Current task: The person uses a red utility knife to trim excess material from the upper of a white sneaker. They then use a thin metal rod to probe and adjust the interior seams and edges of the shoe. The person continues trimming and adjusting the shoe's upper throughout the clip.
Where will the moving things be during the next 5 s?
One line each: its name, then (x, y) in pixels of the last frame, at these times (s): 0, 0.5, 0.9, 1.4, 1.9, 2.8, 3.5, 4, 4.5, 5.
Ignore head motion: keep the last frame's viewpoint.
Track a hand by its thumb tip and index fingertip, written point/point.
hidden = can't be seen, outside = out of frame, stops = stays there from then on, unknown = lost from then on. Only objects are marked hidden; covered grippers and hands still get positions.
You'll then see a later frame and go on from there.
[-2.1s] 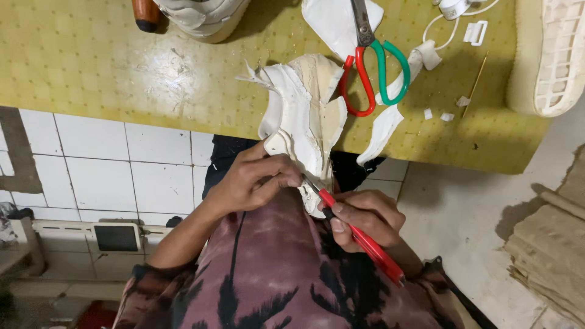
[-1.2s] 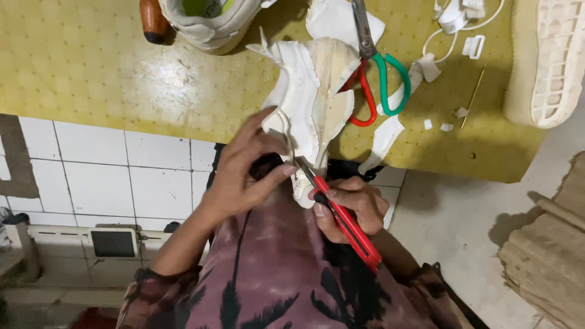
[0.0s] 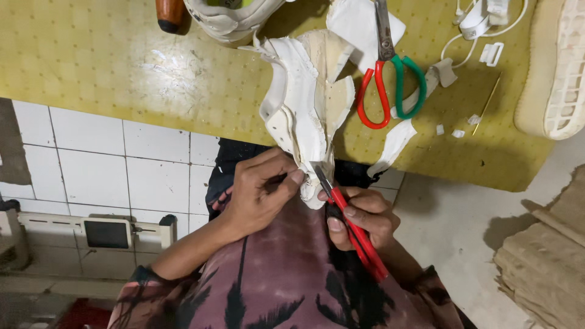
left hand: (302, 168)/(297, 184) (304, 165)/(299, 182) (304, 165)/(300, 181) (306, 164)/(303, 179) (303, 161)/(296, 172) (304, 161)/(303, 174) stops
right hand: (330, 221)/(342, 215) (331, 215)/(343, 210) (330, 215)/(338, 209) (330, 209)/(338, 202) (327, 212)/(337, 205) (326, 215)/(339, 209) (331, 220)/(343, 213) (328, 220)/(332, 219) stops

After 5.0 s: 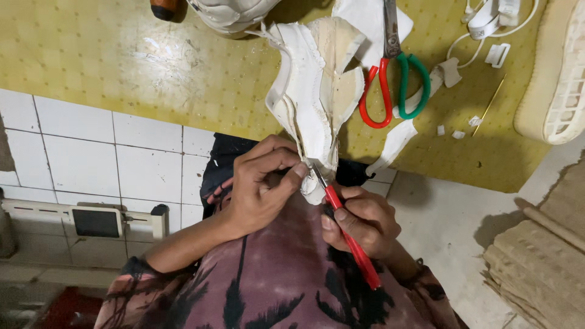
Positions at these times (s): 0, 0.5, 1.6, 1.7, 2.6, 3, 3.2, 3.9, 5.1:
red utility knife: (346, 227) (347, 228) (348, 220) (350, 218) (346, 218) (345, 218) (350, 213) (348, 221) (352, 219)
right hand: (326, 217)/(336, 220) (330, 218)/(332, 218) (328, 207)/(332, 207) (329, 208)/(336, 203) (328, 209)/(334, 203) (325, 208)/(330, 205) (327, 207)/(334, 202) (326, 211)/(332, 205) (329, 210)/(339, 204)

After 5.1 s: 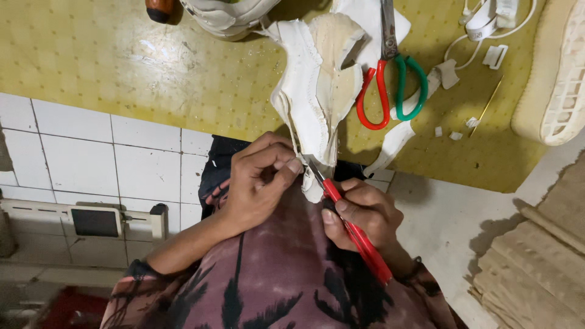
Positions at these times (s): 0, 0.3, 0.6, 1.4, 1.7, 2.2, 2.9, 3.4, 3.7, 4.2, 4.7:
red utility knife: (350, 222) (347, 219) (346, 220) (347, 217) (349, 216) (343, 216) (336, 213) (402, 211) (373, 191) (486, 187) (471, 153)
white sneaker upper: (314, 96) (312, 96) (311, 97) (310, 97) (313, 95) (313, 95) (315, 96) (324, 95) (334, 92) (332, 94) (316, 90)
left hand: (297, 158)/(298, 171) (297, 158)/(293, 164) (293, 159)/(304, 161) (286, 155)/(292, 161) (289, 155)/(295, 162) (296, 157)/(300, 160) (296, 159)/(298, 161) (305, 162)/(304, 163) (323, 166)/(321, 165) (307, 140)/(298, 130) (282, 124)/(262, 110)
right hand: (327, 213)/(337, 207) (324, 213)/(337, 206) (324, 211)/(334, 204) (325, 212)/(337, 203) (329, 214)/(338, 210) (322, 215)/(335, 210) (319, 209)/(330, 210) (363, 208)/(370, 196) (316, 185)/(343, 192) (432, 139)/(443, 153) (449, 123)/(474, 136)

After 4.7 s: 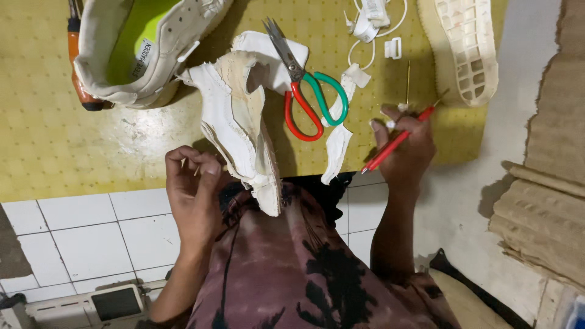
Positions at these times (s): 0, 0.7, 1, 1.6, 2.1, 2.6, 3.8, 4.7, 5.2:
red utility knife: (400, 137) (336, 183) (312, 171) (337, 169) (332, 175) (318, 180) (308, 178) (314, 172) (319, 172)
white sneaker upper: (238, 126) (251, 127) (250, 123) (257, 125) (253, 126) (248, 128) (239, 128) (241, 129) (244, 129)
left hand: (214, 163)/(196, 157) (244, 160)/(242, 143) (257, 157)/(259, 146) (255, 153)/(255, 142) (268, 170)/(254, 132) (234, 146)/(255, 158) (251, 159)/(232, 123) (247, 155)/(232, 121) (254, 153)/(239, 126)
right hand: (373, 116)/(395, 122) (290, 177)/(326, 173) (268, 182)/(301, 172) (290, 161)/(298, 150) (290, 169)/(323, 167) (273, 179)/(310, 178) (260, 188)/(304, 173) (277, 175)/(310, 170) (283, 172)/(317, 169)

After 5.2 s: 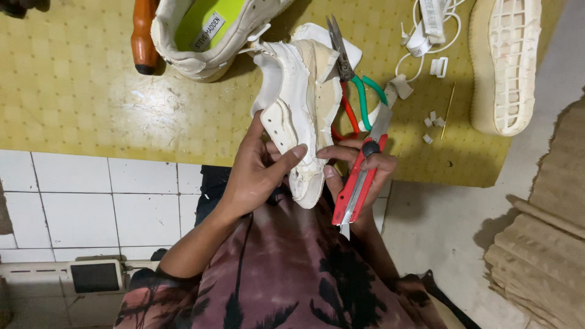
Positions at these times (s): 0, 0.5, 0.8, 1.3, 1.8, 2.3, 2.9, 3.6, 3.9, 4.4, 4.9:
red utility knife: (362, 171) (362, 171) (362, 171) (361, 170) (360, 171) (361, 171) (357, 176) (351, 176) (349, 177) (345, 178) (358, 178)
left hand: (306, 141)/(293, 113) (305, 143)/(293, 112) (304, 143)/(292, 110) (304, 145)/(292, 113) (299, 139)/(291, 113) (282, 147)/(281, 111) (285, 149)/(287, 115) (274, 121)/(275, 102) (273, 121)/(271, 105) (264, 127)/(259, 115) (274, 117)/(268, 119)
right hand: (325, 165)/(359, 168) (324, 166)/(359, 168) (324, 167)/(359, 168) (322, 167)/(357, 167) (321, 167)/(356, 167) (320, 166)/(357, 166) (316, 167)/(350, 168) (312, 172)/(343, 172) (311, 172)/(340, 172) (307, 175)/(336, 178) (346, 179)/(346, 147)

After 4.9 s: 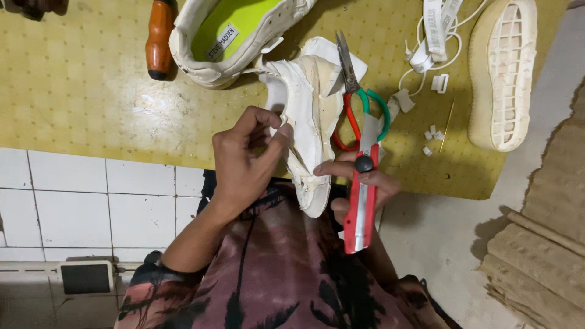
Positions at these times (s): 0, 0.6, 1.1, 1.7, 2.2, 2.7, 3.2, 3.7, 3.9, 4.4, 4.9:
red utility knife: (363, 187) (359, 189) (341, 180) (336, 178) (330, 180) (332, 183) (335, 185) (426, 194) (441, 208) (433, 227) (430, 227)
white sneaker upper: (305, 130) (309, 131) (306, 131) (304, 131) (304, 131) (307, 132) (308, 133) (320, 158) (322, 167) stops
left hand: (285, 126)/(279, 128) (291, 130)/(286, 133) (287, 135)/(282, 136) (285, 135)/(280, 136) (286, 136)/(280, 137) (288, 134)/(284, 135) (288, 136)/(283, 139) (296, 156)/(292, 155) (300, 172)/(293, 174) (303, 185)/(295, 187) (302, 190)/(294, 189)
right hand: (352, 187)/(351, 157) (347, 191)/(355, 173) (328, 176)/(328, 148) (325, 175)/(321, 148) (316, 177)/(313, 150) (315, 178)/(313, 152) (322, 181)/(323, 154) (377, 197)/(379, 173) (386, 208)/(385, 188) (364, 217)/(356, 210) (356, 216)/(351, 207)

